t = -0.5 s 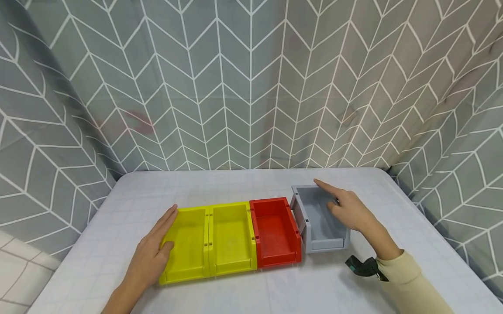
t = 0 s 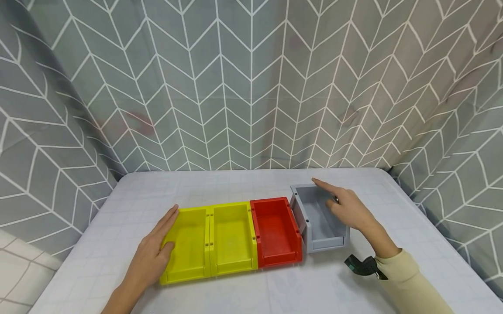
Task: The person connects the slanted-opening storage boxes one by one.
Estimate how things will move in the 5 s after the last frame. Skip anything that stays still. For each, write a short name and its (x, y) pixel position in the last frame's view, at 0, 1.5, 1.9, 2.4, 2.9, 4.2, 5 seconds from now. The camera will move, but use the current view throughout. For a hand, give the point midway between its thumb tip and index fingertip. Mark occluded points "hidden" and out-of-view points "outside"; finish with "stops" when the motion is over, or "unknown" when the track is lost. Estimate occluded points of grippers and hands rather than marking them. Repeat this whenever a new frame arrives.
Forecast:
right hand: (322, 190) (291, 206) (292, 207) (294, 210) (293, 212) (292, 219) (290, 222)

